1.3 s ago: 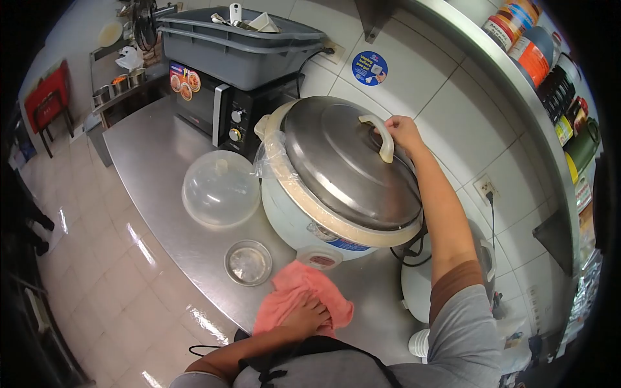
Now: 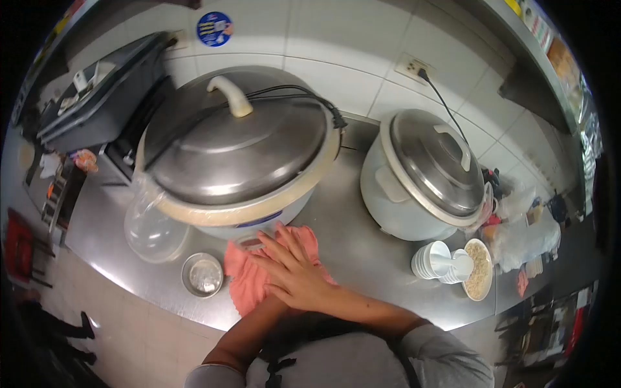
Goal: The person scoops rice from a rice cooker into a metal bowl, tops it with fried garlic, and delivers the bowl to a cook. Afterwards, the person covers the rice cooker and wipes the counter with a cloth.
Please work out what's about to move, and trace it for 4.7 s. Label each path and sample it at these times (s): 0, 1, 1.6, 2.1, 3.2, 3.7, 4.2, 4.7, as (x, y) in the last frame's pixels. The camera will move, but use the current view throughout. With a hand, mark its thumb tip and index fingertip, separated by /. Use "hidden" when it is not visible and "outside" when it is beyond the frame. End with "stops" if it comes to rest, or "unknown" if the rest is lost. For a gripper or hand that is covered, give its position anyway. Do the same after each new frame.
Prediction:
pink cloth: (272, 267) (331, 233) (288, 290) (97, 267) (202, 319) (217, 306) (148, 220) (102, 197)
small metal bowl: (203, 275) (203, 275) (204, 275) (134, 233) (256, 320) (288, 279) stops
clear plastic dome cover: (158, 227) (158, 227) (158, 227) (143, 229) (196, 302) (307, 291) (321, 280) (321, 280)
left hand: (313, 259)/(302, 250) (368, 270)/(370, 251) (298, 329)/(305, 314) (107, 276)/(108, 272) (220, 358)/(225, 352) (209, 305)/(214, 291) (173, 243)/(170, 215) (101, 205)/(99, 196)
right hand: (272, 287)/(255, 260) (372, 280)/(375, 268) (220, 280)/(219, 265) (135, 218)/(135, 208) (264, 304)/(268, 292) (368, 312)/(368, 285) (414, 300)/(432, 293) (347, 304)/(383, 305)

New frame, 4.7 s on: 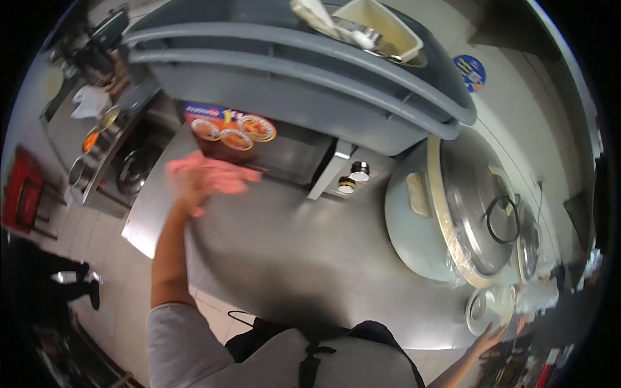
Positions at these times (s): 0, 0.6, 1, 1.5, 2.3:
pink cloth: (209, 178) (248, 260) (330, 263) (386, 179) (419, 179)
large rice cooker with steel lid: (454, 209) (457, 207) (455, 223) (453, 274) (456, 271)
black power cord: (503, 215) (503, 215) (512, 225) (514, 229) (517, 233)
left hand: (207, 191)/(202, 175) (254, 295)/(255, 264) (355, 273)/(357, 243) (399, 164)/(390, 148) (437, 184)/(438, 180)
right hand: (494, 323)/(508, 323) (505, 165)/(501, 163) (507, 192)/(507, 196) (514, 266)/(512, 274) (512, 266)/(512, 272)

